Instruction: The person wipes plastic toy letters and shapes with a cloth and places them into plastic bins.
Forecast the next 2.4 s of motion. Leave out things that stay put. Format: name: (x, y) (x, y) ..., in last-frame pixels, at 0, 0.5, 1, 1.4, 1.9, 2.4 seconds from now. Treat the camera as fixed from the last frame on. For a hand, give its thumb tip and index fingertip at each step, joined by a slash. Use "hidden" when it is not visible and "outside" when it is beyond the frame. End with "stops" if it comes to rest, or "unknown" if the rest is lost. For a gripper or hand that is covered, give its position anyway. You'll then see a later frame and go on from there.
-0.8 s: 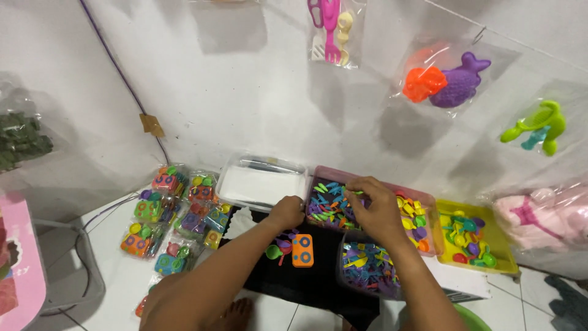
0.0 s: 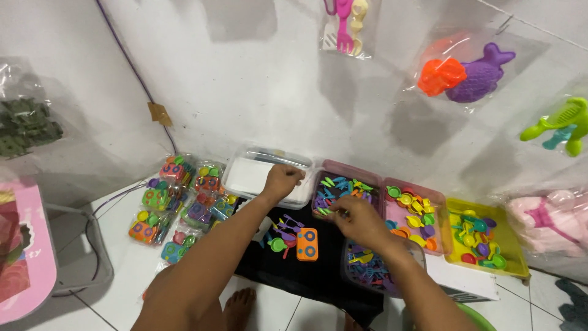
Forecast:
orange toy stove: (307, 245) (305, 251) (309, 252) (351, 209) (401, 169) (426, 160)
small clear plastic bag: hidden (305, 150) (321, 146) (337, 157) (359, 165) (355, 184)
left hand: (303, 175)/(305, 174) (298, 152)/(293, 147) (311, 155)/(303, 143) (324, 162)/(320, 148) (342, 174)/(342, 158) (347, 179)/(345, 165)
right hand: (333, 216)/(330, 211) (312, 257)/(303, 225) (311, 250)/(312, 238) (358, 209)/(358, 185) (413, 176)/(415, 167) (437, 172)/(449, 161)

